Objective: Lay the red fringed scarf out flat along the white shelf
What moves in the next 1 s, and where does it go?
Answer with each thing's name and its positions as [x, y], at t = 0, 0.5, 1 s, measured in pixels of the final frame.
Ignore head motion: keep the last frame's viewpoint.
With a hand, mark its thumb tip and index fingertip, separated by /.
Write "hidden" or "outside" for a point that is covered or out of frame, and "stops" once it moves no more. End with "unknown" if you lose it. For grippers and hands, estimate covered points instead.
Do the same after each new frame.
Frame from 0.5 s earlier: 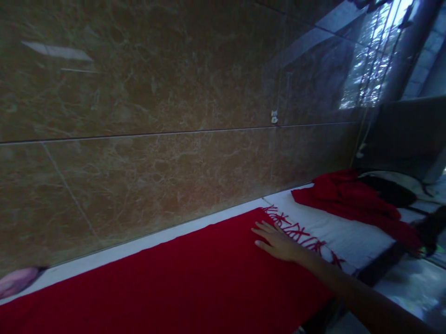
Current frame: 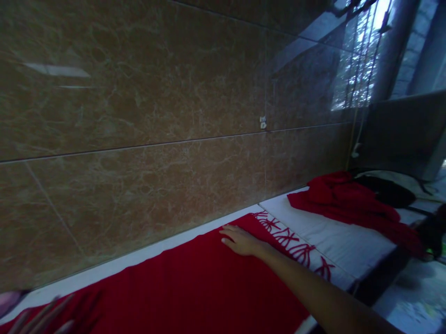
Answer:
red fringed scarf: [153, 299] outside outside
right hand: [223, 240]/[220, 232] [251, 211]/[251, 206] [244, 233]/[243, 222]

